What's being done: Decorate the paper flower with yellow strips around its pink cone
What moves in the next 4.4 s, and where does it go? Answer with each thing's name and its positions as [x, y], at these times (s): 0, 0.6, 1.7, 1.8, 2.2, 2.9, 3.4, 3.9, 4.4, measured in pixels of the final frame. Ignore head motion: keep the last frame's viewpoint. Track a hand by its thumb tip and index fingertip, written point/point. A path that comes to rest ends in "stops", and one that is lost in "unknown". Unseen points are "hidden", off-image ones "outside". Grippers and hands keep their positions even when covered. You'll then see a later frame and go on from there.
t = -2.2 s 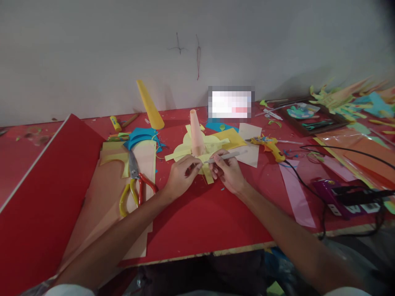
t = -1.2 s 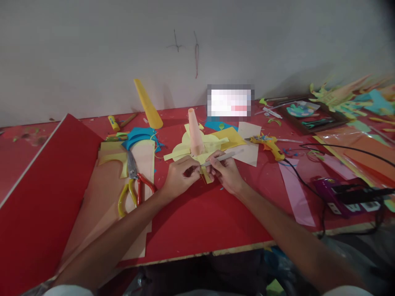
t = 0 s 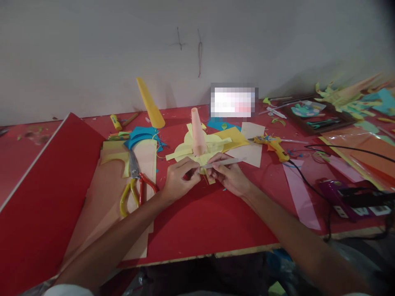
white pen-like craft tool: [226, 162] [231, 158] [238, 152] [239, 151] [246, 148] [257, 146] [224, 156] stops
left hand: [197, 170]/[200, 172] [198, 162]/[201, 165] [200, 162]/[191, 172] [198, 161]/[198, 162] [202, 141]/[193, 116] [214, 145]/[198, 133] [197, 174]/[201, 169] stops
right hand: [213, 165]/[211, 165] [220, 158]/[215, 158] [224, 152]/[224, 152] [224, 152]/[225, 150] [227, 148]/[228, 149] [235, 145]/[236, 147] [207, 161]/[210, 162] [207, 162]/[209, 164] [207, 163]/[209, 166]

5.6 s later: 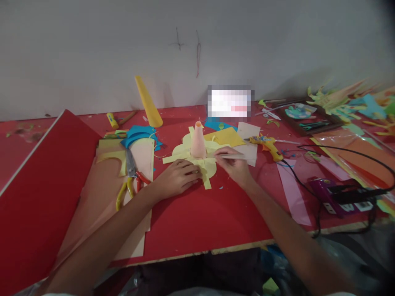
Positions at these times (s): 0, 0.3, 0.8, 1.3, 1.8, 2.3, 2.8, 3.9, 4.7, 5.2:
white pen-like craft tool: [231, 156] [220, 160] [217, 160] [216, 160] [216, 160] [213, 161] [214, 159] [229, 154] [217, 162] [216, 165]
left hand: [197, 180]/[202, 177] [198, 182]/[202, 178] [198, 181]/[201, 178] [198, 181]/[202, 178] [199, 181]/[202, 178] [198, 181]/[202, 178] [199, 181]/[202, 178] [194, 175]/[199, 176] [187, 170]/[189, 174] [186, 173]/[186, 179]
right hand: [217, 156]/[217, 158] [205, 167]/[208, 170] [201, 168]/[207, 171] [201, 169]/[208, 171] [202, 166]/[207, 170] [201, 168]/[206, 172] [201, 168]/[207, 171] [221, 152]/[216, 154] [207, 163]/[198, 164] [207, 166]/[198, 168]

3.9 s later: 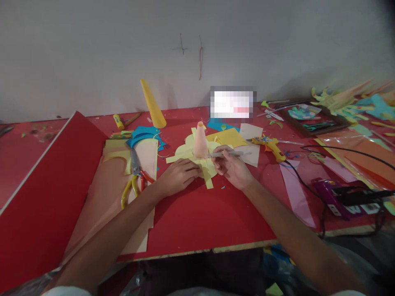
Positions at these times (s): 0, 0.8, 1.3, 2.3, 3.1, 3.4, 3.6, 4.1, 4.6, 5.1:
white pen-like craft tool: [231, 154] [219, 162] [218, 164] [225, 159] [220, 163] [226, 158] [226, 157] [226, 162] [220, 163] [221, 163]
left hand: [196, 174]/[201, 175] [189, 169]/[192, 174] [189, 173]/[189, 178] [187, 173]/[189, 177] [190, 174]/[192, 178] [192, 171]/[195, 175] [196, 172]/[197, 173] [194, 170]/[201, 170] [194, 174]/[202, 175] [194, 175]/[202, 176]
right hand: [222, 152]/[218, 154] [209, 162]/[200, 163] [209, 165]/[200, 168] [217, 158]/[207, 163] [208, 166]/[200, 168] [217, 157]/[208, 161] [219, 155]/[210, 158] [209, 166]/[213, 169] [205, 170]/[211, 174] [205, 170]/[211, 174]

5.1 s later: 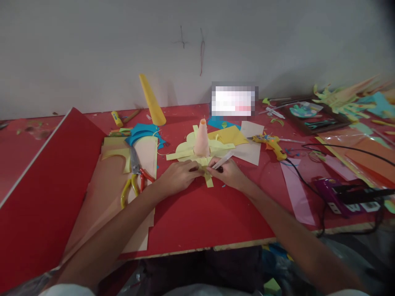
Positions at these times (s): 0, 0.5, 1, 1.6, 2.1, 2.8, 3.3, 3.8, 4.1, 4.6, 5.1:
white pen-like craft tool: [222, 161] [229, 166] [225, 170] [225, 172] [226, 170] [225, 169] [234, 167] [227, 173] [227, 175] [234, 167] [236, 172]
left hand: [194, 173]/[203, 175] [196, 177]/[206, 179] [195, 179]/[207, 180] [196, 180]/[206, 181] [198, 180]/[206, 181] [197, 180]/[207, 181] [196, 183]/[207, 182] [195, 185]/[208, 186] [194, 185]/[208, 185] [197, 187]/[211, 186] [197, 189]/[211, 187]
right hand: [206, 168]/[212, 173] [211, 173]/[216, 174] [209, 177]/[215, 179] [211, 181]/[216, 181] [210, 176]/[215, 178] [209, 176]/[215, 179] [213, 172]/[214, 176] [209, 178]/[216, 179] [212, 178]/[218, 180] [214, 171]/[222, 174] [215, 172]/[214, 173]

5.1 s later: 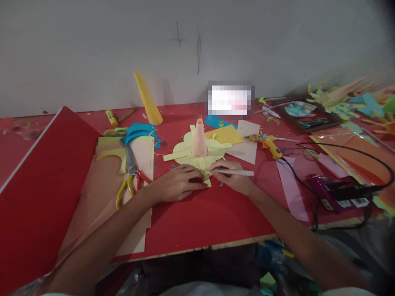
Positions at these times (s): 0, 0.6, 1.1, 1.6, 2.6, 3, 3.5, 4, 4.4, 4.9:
white pen-like craft tool: [233, 172] [224, 166] [221, 171] [222, 171] [220, 168] [233, 168] [224, 169] [227, 167] [222, 168] [223, 166]
right hand: [213, 171]/[212, 173] [208, 174]/[213, 177] [208, 177]/[214, 180] [207, 179]/[213, 182] [207, 178]/[214, 181] [213, 172]/[211, 174] [206, 177]/[209, 178] [210, 174]/[213, 178] [207, 178]/[212, 181] [207, 176]/[211, 180]

